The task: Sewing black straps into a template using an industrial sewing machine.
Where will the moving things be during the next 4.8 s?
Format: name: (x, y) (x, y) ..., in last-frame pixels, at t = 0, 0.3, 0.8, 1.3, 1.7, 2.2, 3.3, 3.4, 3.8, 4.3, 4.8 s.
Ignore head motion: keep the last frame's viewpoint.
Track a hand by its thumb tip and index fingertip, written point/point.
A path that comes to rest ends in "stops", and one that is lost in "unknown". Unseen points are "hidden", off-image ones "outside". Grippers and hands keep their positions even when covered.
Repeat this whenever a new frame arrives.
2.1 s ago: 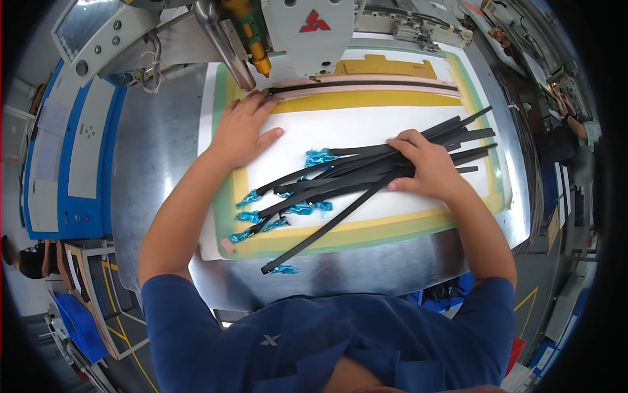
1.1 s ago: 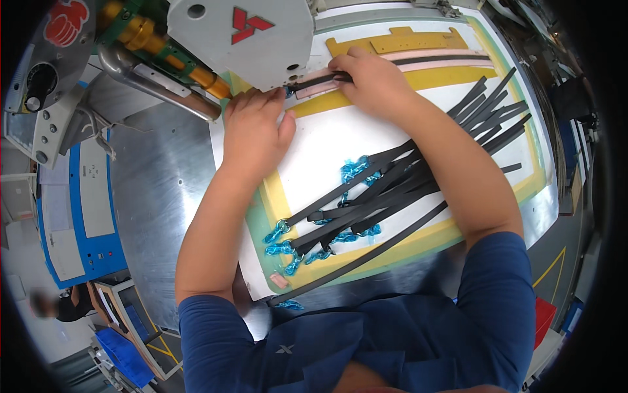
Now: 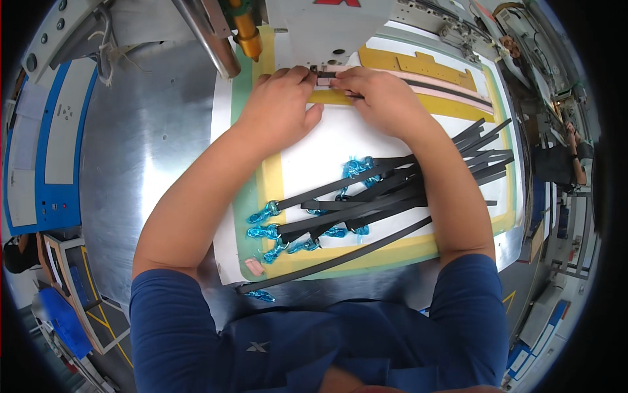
black strap with blue clasp: (408, 83) (407, 82) (407, 83) (407, 82) (410, 83) (411, 83) (399, 79) (396, 78) (391, 77) (392, 77) (379, 73)
white and yellow sewing template: (353, 142) (353, 141) (355, 142) (353, 141) (359, 138) (377, 134) (369, 130) (366, 129) (364, 133) (358, 135) (348, 136)
left hand: (315, 107)/(309, 78) (317, 107)/(312, 79) (318, 107)/(312, 79) (321, 108)/(313, 80) (326, 108)/(315, 80) (324, 108)/(321, 80) (337, 112)/(335, 80) (342, 113)/(339, 79) (372, 120)/(368, 82) (391, 120)/(386, 85) (395, 118)/(391, 84)
right hand: (358, 94)/(335, 84) (357, 93)/(338, 84) (355, 94)/(337, 84) (357, 95)/(340, 84) (357, 95)/(341, 84) (392, 92)/(377, 85) (433, 97)/(418, 87) (433, 98)/(416, 87) (426, 96)/(408, 87) (431, 100)/(412, 89) (450, 98)/(445, 94)

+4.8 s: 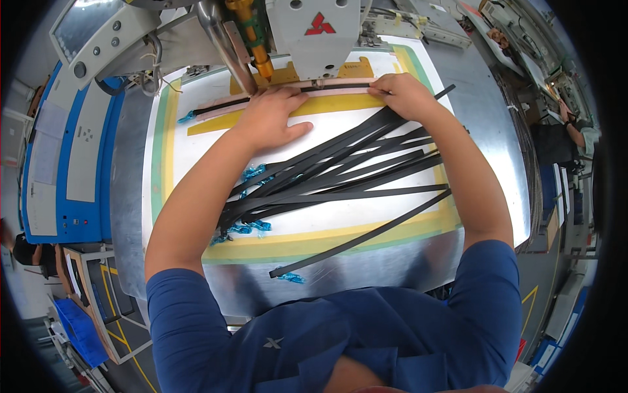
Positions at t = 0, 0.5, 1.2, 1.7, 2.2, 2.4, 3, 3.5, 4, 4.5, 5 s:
black strap with blue clasp: (289, 90) (280, 92) (283, 90) (289, 91) (277, 93) (268, 97) (251, 99) (250, 161) (247, 183) (359, 150) (454, 157)
white and yellow sewing template: (289, 149) (289, 150) (301, 154) (310, 151) (310, 145) (312, 138) (282, 140) stops
black thread snips: hidden hidden hidden hidden hidden hidden hidden (393, 106) (360, 83) (441, 125) (472, 156)
left hand: (306, 126)/(303, 97) (322, 126)/(321, 95) (345, 121)/(343, 91) (350, 123)/(347, 93) (304, 123)/(300, 98) (214, 118)/(206, 105) (151, 126)/(147, 142) (146, 240)/(155, 252) (146, 264)/(156, 270) (293, 195)/(303, 172) (428, 207)/(451, 197)
right hand: (375, 93)/(373, 90) (371, 97)/(358, 94) (391, 96)/(377, 91) (386, 109)/(374, 100) (389, 110)/(375, 98) (386, 109)/(374, 99) (390, 109)/(377, 98) (388, 113)/(386, 98) (369, 102)/(360, 95) (413, 131)/(396, 144) (457, 157)/(426, 157)

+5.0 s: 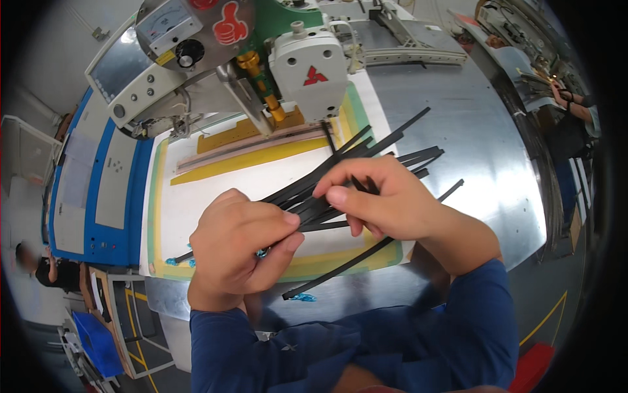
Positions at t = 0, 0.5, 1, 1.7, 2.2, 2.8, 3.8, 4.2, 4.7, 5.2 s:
black strap with blue clasp: (329, 192) (370, 162) (398, 164) (409, 186) (374, 188) (342, 211) (355, 195) (354, 155) (352, 158) (358, 154)
black thread snips: (365, 187) (438, 158) (451, 184) (442, 217) (388, 253) (380, 202) (404, 190) (394, 172) (359, 186) (359, 181)
left hand: (302, 233)/(294, 225) (323, 221)/(302, 204) (316, 226)/(317, 205) (315, 219)/(318, 211) (307, 187)/(319, 191) (296, 171)/(320, 190) (294, 176)/(313, 201) (314, 206)/(316, 198) (318, 211)/(317, 196) (325, 214)/(325, 204)
right hand: (329, 192)/(321, 194) (399, 149)/(385, 124) (400, 181)/(405, 141) (397, 217)/(404, 180) (361, 217)/(361, 203) (336, 231)/(342, 223) (355, 218)/(359, 198) (351, 210)/(373, 149) (367, 195)/(360, 169) (356, 200)/(352, 164)

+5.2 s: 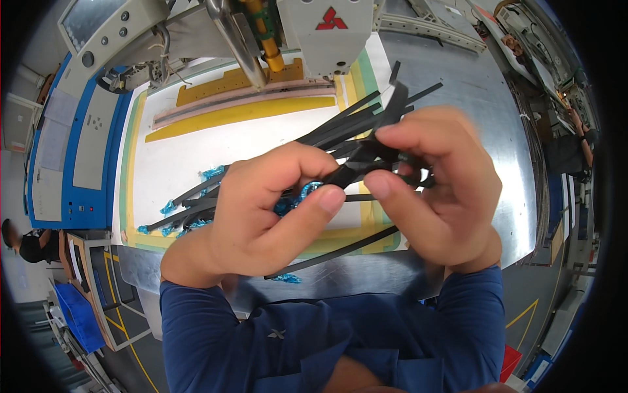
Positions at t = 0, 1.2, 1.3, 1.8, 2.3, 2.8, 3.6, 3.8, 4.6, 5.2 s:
black strap with blue clasp: (386, 123) (392, 133) (391, 132) (387, 135) (402, 127) (404, 126) (405, 127) (406, 128) (408, 132) (435, 135)
black thread snips: (385, 159) (433, 168) (431, 169) (429, 181) (431, 174) (425, 173) (427, 176) (426, 178) (430, 184) (457, 168)
left hand: (333, 196)/(334, 182) (340, 217)/(345, 203) (339, 218)/(344, 205) (332, 225)/(342, 215) (328, 215)/(335, 198) (324, 205)/(334, 193) (323, 209)/(335, 196) (321, 208)/(334, 194) (324, 213)/(333, 202) (319, 181)/(343, 178)
right hand: (375, 181)/(383, 136) (383, 179)/(384, 189) (383, 187)/(386, 191) (377, 215)/(379, 211) (371, 194)/(378, 195) (368, 192)/(370, 189) (372, 192)/(378, 190) (366, 195)/(374, 193) (368, 204)/(382, 201) (403, 195)/(379, 134)

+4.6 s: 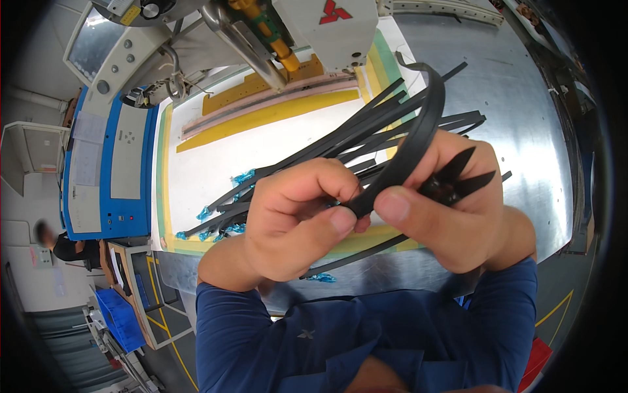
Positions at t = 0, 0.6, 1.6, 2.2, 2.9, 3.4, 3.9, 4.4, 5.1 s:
black strap with blue clasp: (428, 125) (456, 127) (424, 272) (465, 130) (464, 125) (457, 120) (457, 122) (461, 122) (489, 135)
black thread snips: (454, 183) (481, 164) (426, 315) (496, 160) (496, 153) (490, 148) (490, 151) (491, 154) (508, 170)
left hand: (345, 217)/(354, 205) (337, 186)/(364, 180) (357, 164)/(376, 194) (353, 216)/(365, 185) (365, 235)/(367, 193) (365, 239)/(364, 192) (363, 237)/(362, 193) (360, 227)/(358, 190) (360, 213)/(361, 183)
right hand: (388, 207)/(404, 203) (421, 199)/(396, 130) (380, 295)/(408, 259) (487, 131)/(417, 100) (481, 120)/(414, 100) (476, 128)/(409, 106) (477, 138)/(412, 117) (476, 144)/(413, 118) (482, 167)/(427, 114)

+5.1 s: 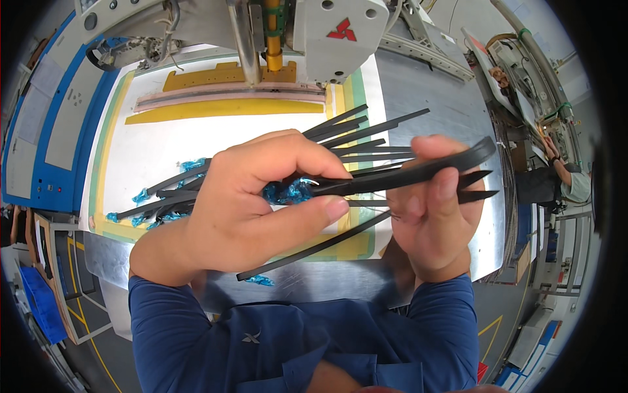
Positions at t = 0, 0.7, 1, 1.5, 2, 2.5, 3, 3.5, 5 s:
black strap with blue clasp: (456, 162) (400, 162) (417, 175) (469, 230) (542, 321) (497, 337) (466, 317) (468, 321) hidden
black thread snips: (467, 189) (461, 165) (477, 177) (541, 238) hidden (527, 344) (491, 350) hidden hidden
black strap with blue clasp: (334, 242) (334, 242) (334, 242) (334, 242) (334, 242) (334, 242) (334, 242) (334, 242) (316, 254)
left hand: (329, 214)/(337, 185) (317, 211)/(321, 190) (322, 230)/(325, 207) (350, 251)/(358, 233) (334, 248)/(352, 228) (289, 232)/(306, 212) (196, 193)/(198, 177) (162, 166)/(155, 156) (236, 287)/(231, 269)
right hand: (449, 184)/(407, 138) (436, 145)/(411, 129) (484, 144)/(466, 122) (556, 225)/(556, 216) unknown

